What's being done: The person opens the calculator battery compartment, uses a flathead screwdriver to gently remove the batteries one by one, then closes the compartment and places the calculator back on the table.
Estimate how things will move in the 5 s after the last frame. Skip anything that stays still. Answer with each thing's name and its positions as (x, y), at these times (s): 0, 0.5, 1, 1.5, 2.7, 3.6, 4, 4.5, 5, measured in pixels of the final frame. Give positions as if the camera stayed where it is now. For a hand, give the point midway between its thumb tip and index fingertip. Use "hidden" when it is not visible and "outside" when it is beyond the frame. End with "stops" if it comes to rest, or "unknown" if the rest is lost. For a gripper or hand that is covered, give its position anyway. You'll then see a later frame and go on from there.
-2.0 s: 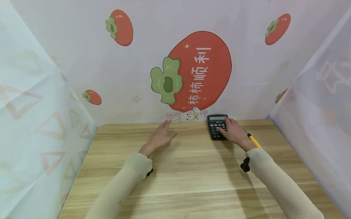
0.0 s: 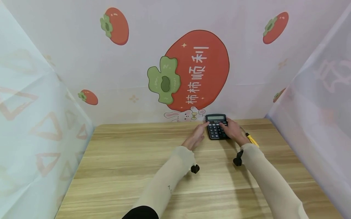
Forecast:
black desktop calculator: (217, 127) (218, 126) (217, 127) (217, 127) (208, 127) (198, 132) (193, 134) (187, 138) (184, 141)
left hand: (204, 123) (209, 124) (209, 125) (208, 127) (198, 129) (187, 134) (181, 136) (175, 140) (171, 143)
right hand: (221, 120) (222, 123) (222, 123) (222, 122) (213, 122) (203, 127) (198, 129) (194, 132) (190, 135)

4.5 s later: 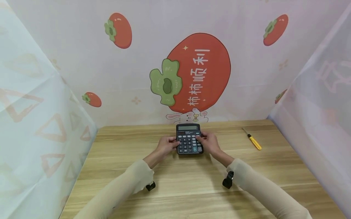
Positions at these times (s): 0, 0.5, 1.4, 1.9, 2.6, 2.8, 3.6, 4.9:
black desktop calculator: (189, 139) (186, 142) (183, 144) stops
left hand: (177, 141) (173, 144) (171, 146) (170, 147) (170, 147) (168, 145) (173, 147) (175, 146)
right hand: (195, 134) (192, 137) (188, 140) (188, 140) (189, 141) (190, 138) (189, 132) (187, 136)

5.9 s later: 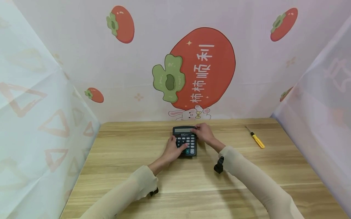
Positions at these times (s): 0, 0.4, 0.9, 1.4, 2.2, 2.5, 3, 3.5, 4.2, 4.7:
black desktop calculator: (185, 141) (185, 139) (185, 136) (185, 134) (182, 130) (180, 130) (179, 131) (179, 131) stops
left hand: (177, 139) (179, 137) (182, 136) (184, 135) (183, 130) (180, 129) (178, 128) stops
right hand: (190, 132) (190, 131) (189, 128) (188, 125) (181, 121) (179, 120) (178, 123) (179, 125) (183, 128) (184, 124)

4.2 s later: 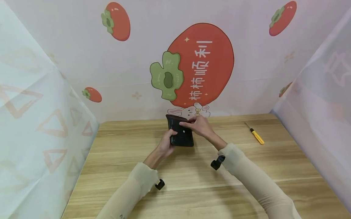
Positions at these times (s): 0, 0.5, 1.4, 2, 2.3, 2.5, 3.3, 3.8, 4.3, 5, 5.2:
black desktop calculator: (180, 131) (181, 131) (180, 133) (180, 136) (181, 137) (181, 138) (182, 141) stops
left hand: (177, 130) (176, 129) (173, 130) (174, 132) (175, 134) (175, 135) (174, 138) stops
right hand: (182, 126) (183, 123) (184, 124) (184, 128) (184, 129) (185, 130) (186, 133) stops

